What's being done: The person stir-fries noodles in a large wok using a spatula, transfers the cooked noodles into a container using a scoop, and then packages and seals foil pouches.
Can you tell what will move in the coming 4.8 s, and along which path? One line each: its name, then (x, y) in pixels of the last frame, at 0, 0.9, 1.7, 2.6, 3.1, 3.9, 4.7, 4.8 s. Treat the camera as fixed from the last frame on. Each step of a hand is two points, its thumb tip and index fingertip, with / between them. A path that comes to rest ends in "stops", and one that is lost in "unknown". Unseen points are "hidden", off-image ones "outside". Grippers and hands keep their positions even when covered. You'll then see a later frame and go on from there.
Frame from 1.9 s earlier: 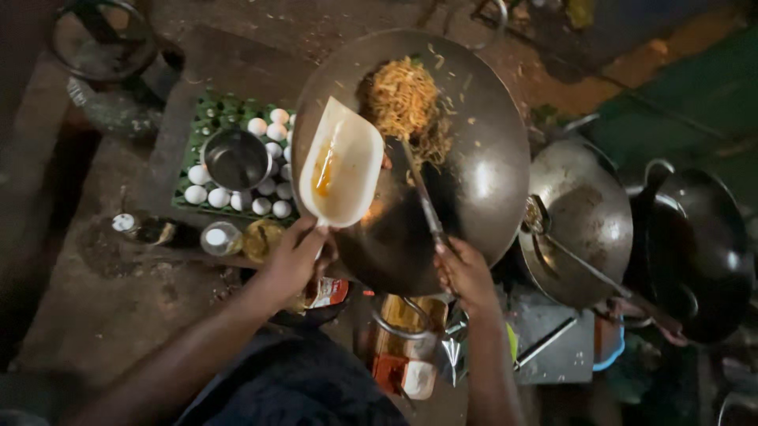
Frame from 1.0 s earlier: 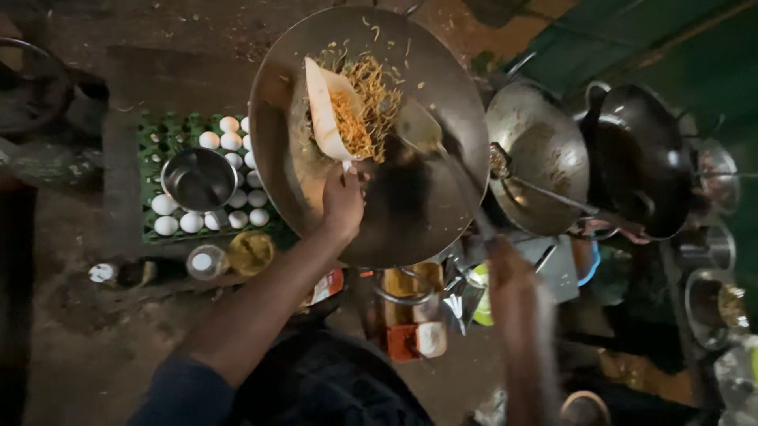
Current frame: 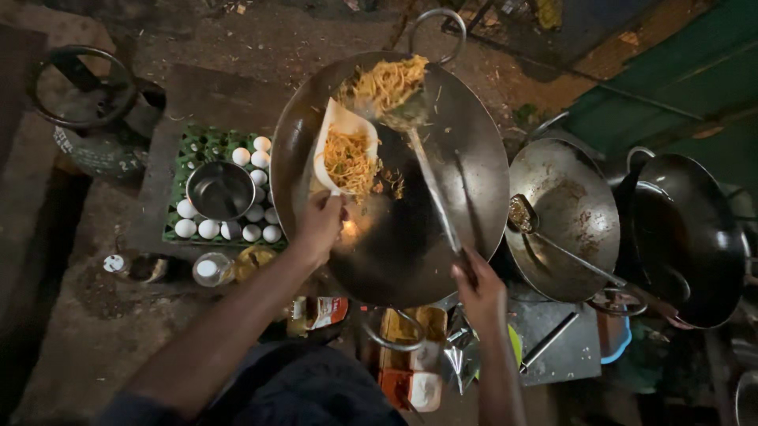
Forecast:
white plastic scoop: (346, 151) (254, 139) (344, 159) (254, 163) (201, 151) (243, 144) (451, 235) (455, 250)
long metal spatula: (431, 183) (413, 224) (443, 190) (430, 189) (397, 162) (430, 193) (417, 237) (417, 237)
stir-fried noodles: (351, 159) (256, 151) (344, 167) (256, 163) (204, 153) (245, 146) (451, 233) (460, 250)
left hand: (338, 196)/(345, 202) (242, 208)/(254, 211) (325, 204)/(332, 213) (225, 230)/(241, 233) (172, 222)/(179, 220) (218, 201)/(234, 216) (470, 272)/(476, 268) (477, 320)/(478, 287)
right hand: (453, 268)/(461, 246) (468, 270)/(468, 251) (465, 281)/(478, 261) (470, 236)/(473, 223) (431, 228)/(432, 214) (461, 279)/(472, 262) (498, 254)/(466, 259) (516, 267)/(484, 269)

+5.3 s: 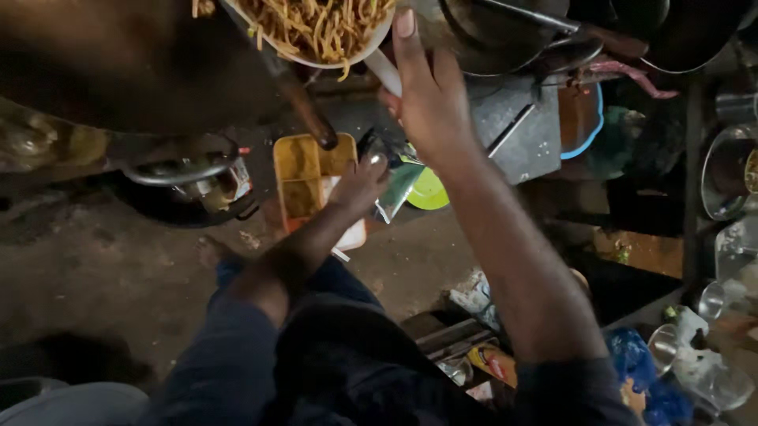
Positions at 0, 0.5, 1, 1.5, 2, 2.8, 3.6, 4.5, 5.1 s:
white plastic scoop: (317, 26) outside outside outside (259, 5) outside outside outside outside
silver foil pouch: (397, 187) (258, 269) outside outside outside outside outside outside (345, 24)
stir-fried noodles: (317, 24) outside outside outside (266, 3) outside outside outside hidden
left hand: (380, 188)/(392, 170) (303, 322)/(306, 268) outside outside outside outside outside outside outside
right hand: (414, 22)/(403, 35) (489, 20)/(448, 66) (396, 32)/(371, 76) (309, 103)/(297, 138) (356, 90)/(341, 116) (288, 2)/(320, 44) outside outside outside

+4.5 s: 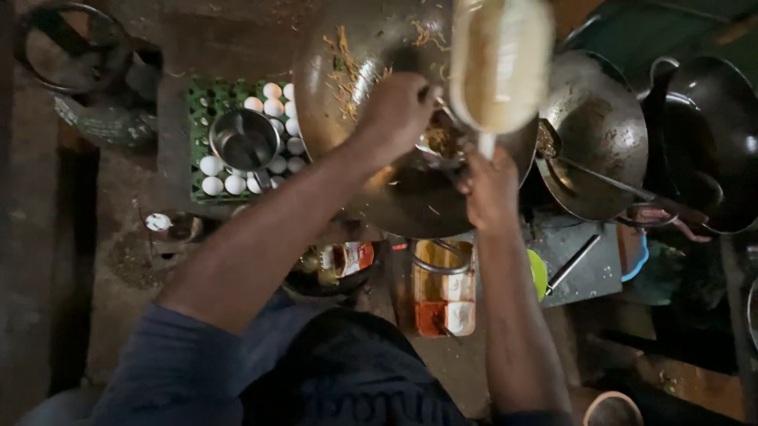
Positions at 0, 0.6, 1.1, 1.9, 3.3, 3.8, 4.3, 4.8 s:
white plastic scoop: (499, 62) (743, 210) (580, 224) (630, 188) (223, 105) (208, 106) (224, 118) (230, 117)
long metal spatula: (448, 176) (448, 176) (448, 176) (448, 176) (467, 145) (563, 77) (476, 27) (556, 165)
silver foil pouch: (441, 136) (620, 222) (530, 290) (502, 276) stops
left hand: (435, 94)/(424, 101) (608, 217)/(607, 182) (531, 293)/(524, 272) (581, 259)/(568, 237) (244, 200)/(250, 197) (215, 195)/(223, 185) (242, 211)/(244, 212) (251, 203)/(251, 196)
right hand: (463, 149)/(464, 150) (676, 207)/(685, 207) (563, 270)/(564, 269) (587, 231)/(582, 226) (549, 222)/(550, 218) (577, 117)/(585, 131) (550, 76)/(559, 58) (597, 160)/(601, 155)

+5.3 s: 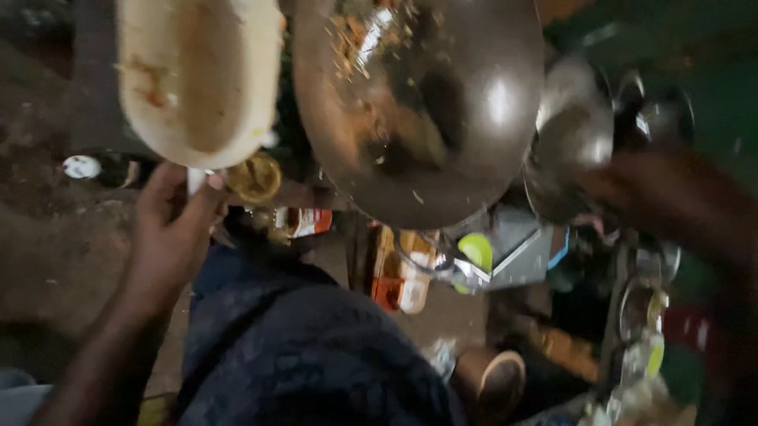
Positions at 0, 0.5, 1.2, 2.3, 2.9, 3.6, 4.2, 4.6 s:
white plastic scoop: (199, 73) (166, 89) (151, 76) (267, 68) (264, 83) (221, 51) outside outside
long metal spatula: (503, 160) (484, 204) (421, 112) (514, 236) (527, 102) (488, 205) (435, 86) (486, 56)
left hand: (205, 176)/(202, 158) (206, 175)/(203, 166) (195, 179)/(191, 176) (269, 178)/(266, 156) (249, 184)/(250, 170) (217, 156)/(215, 144) (200, 90)/(202, 94) (282, 50)/(275, 44)
right hand: (549, 186)/(555, 196) (553, 185)/(554, 198) (531, 185)/(519, 193) (559, 249)/(557, 241) (577, 154)/(589, 141) (545, 245)/(543, 232) (459, 170)/(461, 153) (514, 184)/(537, 161)

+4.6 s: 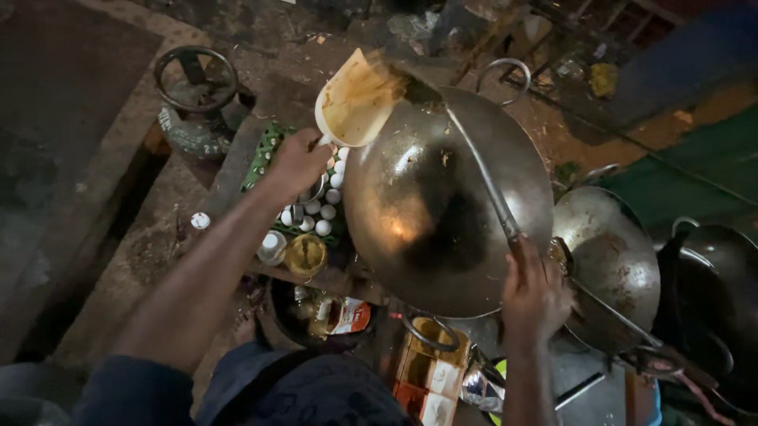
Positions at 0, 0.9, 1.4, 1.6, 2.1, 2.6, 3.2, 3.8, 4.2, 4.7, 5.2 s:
white plastic scoop: (358, 101) (277, 121) (304, 101) (272, 109) (298, 125) (371, 227) outside outside outside outside outside
long metal spatula: (477, 160) (464, 187) (490, 166) (513, 260) (451, 157) (469, 238) (480, 288) stops
silver foil pouch: (481, 388) (481, 388) (481, 388) (481, 388) (481, 388) (481, 388) (481, 388) (498, 401) (507, 397) (506, 404) (508, 405)
left hand: (331, 145)/(330, 145) (266, 164)/(263, 170) (283, 150)/(284, 151) (260, 160)/(258, 162) (281, 190)/(278, 187) (335, 298)/(346, 289) outside (523, 405)/(517, 399) (517, 391)/(511, 388) (517, 388)/(514, 387) (520, 389)/(519, 385)
right hand: (509, 258)/(526, 238) (486, 244)/(495, 232) (536, 247)/(546, 230) (561, 288)/(566, 281) (499, 256)/(510, 237) (509, 295)/(515, 291) outside outside outside outside outside

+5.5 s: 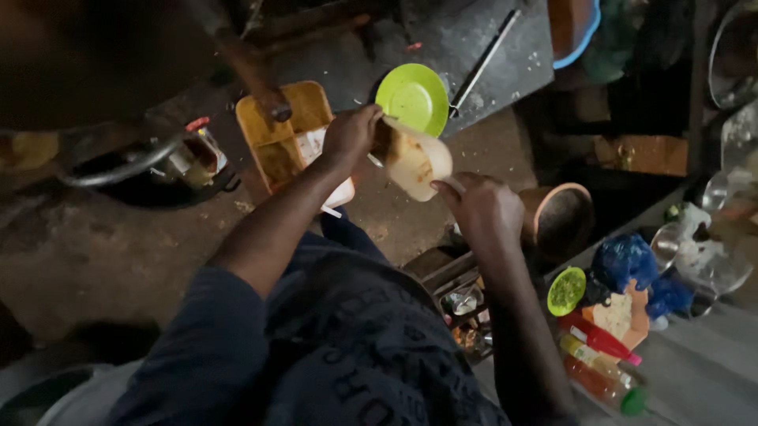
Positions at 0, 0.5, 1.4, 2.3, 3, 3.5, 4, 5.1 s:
white plastic scoop: (416, 160) (464, 157) (415, 126) stops
silver foil pouch: (379, 142) (381, 146) (379, 140) (332, 413) outside outside outside outside
left hand: (378, 117)/(379, 114) (375, 120)/(375, 114) (365, 141)/(366, 123) outside outside outside outside outside
right hand: (435, 190)/(460, 189) (486, 204)/(478, 210) (420, 149)/(420, 154) outside/(337, 393) outside outside outside outside

